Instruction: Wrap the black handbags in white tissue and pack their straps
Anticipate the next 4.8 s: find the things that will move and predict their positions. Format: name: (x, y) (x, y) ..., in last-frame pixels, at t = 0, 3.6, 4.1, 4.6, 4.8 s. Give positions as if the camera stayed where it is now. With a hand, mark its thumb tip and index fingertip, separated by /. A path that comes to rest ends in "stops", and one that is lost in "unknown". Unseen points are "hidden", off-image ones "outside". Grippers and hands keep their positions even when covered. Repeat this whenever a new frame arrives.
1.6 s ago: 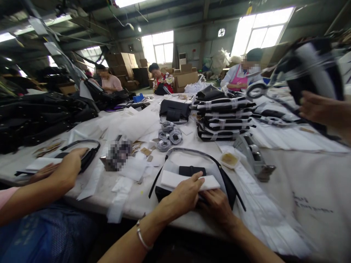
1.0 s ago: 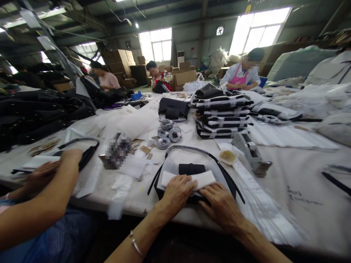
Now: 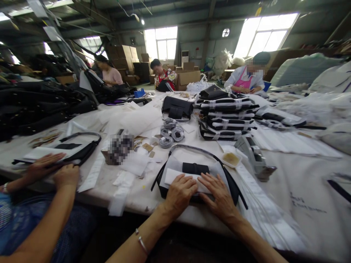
white foam pad: hidden hidden hidden outside (193, 224)

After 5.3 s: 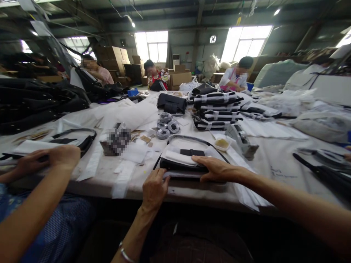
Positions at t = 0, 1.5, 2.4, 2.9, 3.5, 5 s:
white foam pad: (186, 160) (190, 163) (179, 160) (180, 161) stops
small dish with yellow contents: (222, 144) (222, 144) (222, 144) (216, 140) (209, 135) (209, 135)
left hand: (166, 176)/(167, 171) (193, 175)/(197, 165) (186, 167)/(191, 160) (185, 170)/(192, 163) (185, 171)/(194, 164) (186, 171)/(195, 164)
right hand: (201, 181)/(191, 158) (209, 174)/(199, 165) (196, 169)/(190, 166) (218, 146)/(218, 139) (207, 139)/(207, 136) (248, 165)/(246, 168)

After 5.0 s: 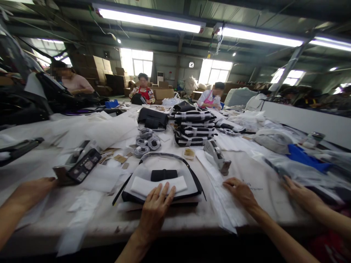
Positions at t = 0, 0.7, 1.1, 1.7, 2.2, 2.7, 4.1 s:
black handbag: (163, 183) (164, 183) (163, 182) (163, 182) (164, 182) (163, 182) (155, 174)
white foam pad: (159, 188) (160, 187) (160, 188) (161, 187) (160, 187) (160, 188) (142, 179)
translucent white tissue strip: (233, 196) (196, 251) (180, 200) (181, 200) (184, 200) (185, 193) (166, 193)
left hand: (164, 199)/(175, 188) (167, 200)/(175, 189) (168, 200)/(175, 189) (170, 199)/(176, 187) (169, 199)/(175, 186) (171, 200)/(179, 189) (146, 192)/(158, 179)
right hand: (224, 183)/(223, 185) (192, 240)/(196, 231) (180, 179)/(180, 179) (179, 181)/(182, 179) (180, 171)/(178, 171) (177, 158)/(173, 153) unknown

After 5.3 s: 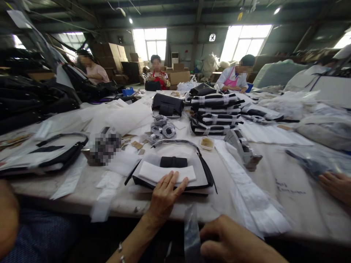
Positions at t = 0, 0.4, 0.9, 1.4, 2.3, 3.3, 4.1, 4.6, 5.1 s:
translucent white tissue strip: (191, 230) (193, 220) (192, 207) (191, 183) (191, 176) (193, 176) (189, 171) (191, 175) (193, 185)
left hand: (177, 187)/(187, 179) (179, 191)/(186, 180) (186, 174)/(186, 177) (185, 174)/(185, 176) (184, 175)/(190, 168) (184, 179)/(190, 182) (183, 179)/(191, 173) (187, 181)/(194, 180) (195, 190)/(196, 184)
right hand: (200, 245)/(203, 249) (187, 179)/(183, 180) (192, 175)/(189, 178) (184, 152)/(181, 153) (194, 175)/(192, 180) (203, 180)/(194, 175) (194, 174)/(193, 177) (195, 183)/(192, 184) (208, 227)/(198, 225)

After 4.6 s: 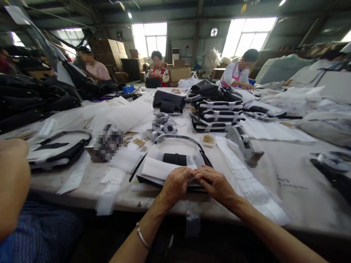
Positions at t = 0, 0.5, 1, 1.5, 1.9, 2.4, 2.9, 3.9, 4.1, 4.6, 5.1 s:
translucent white tissue strip: (192, 171) (195, 181) (195, 182) (194, 179) (191, 170) (190, 167) (192, 169) (200, 170) (201, 169) (199, 168) (194, 169)
left hand: (188, 176)/(196, 176) (196, 186)/(197, 180) (198, 188)/(196, 186) (196, 185)/(196, 189) (194, 189)/(195, 187) (188, 178)/(191, 182) (198, 189)/(198, 181) (199, 185)/(198, 177) stops
right hand: (197, 178)/(193, 180) (209, 221)/(200, 218) (202, 209)/(192, 211) (202, 197)/(195, 202) (194, 174)/(194, 178) (190, 171)/(192, 175) (191, 171)/(194, 172) (251, 142)/(254, 149) (252, 141)/(253, 146) (263, 162)/(265, 167) (209, 171)/(209, 174)

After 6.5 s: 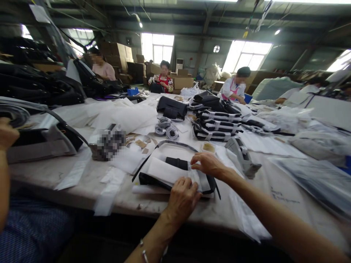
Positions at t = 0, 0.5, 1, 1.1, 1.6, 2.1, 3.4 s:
black handbag: (175, 172) (174, 171) (178, 170) (182, 174) (184, 176) (186, 176) (187, 175)
white foam pad: (170, 174) (168, 172) (173, 176) (176, 178) (185, 182) (186, 182) (183, 179)
translucent white tissue strip: (196, 175) (192, 170) (198, 174) (199, 174) (206, 178) stops
left hand: (199, 193)/(198, 187) (198, 194)/(194, 186) (162, 177)/(163, 170) (165, 180)/(166, 174) (159, 185)/(161, 185) (156, 196)/(163, 185) (153, 194)/(165, 183)
right hand: (193, 167)/(192, 164) (193, 179)/(192, 182) (178, 179)/(176, 174) (169, 185)/(164, 173) (165, 199)/(162, 181) (165, 198)/(163, 180) (167, 192)/(164, 180)

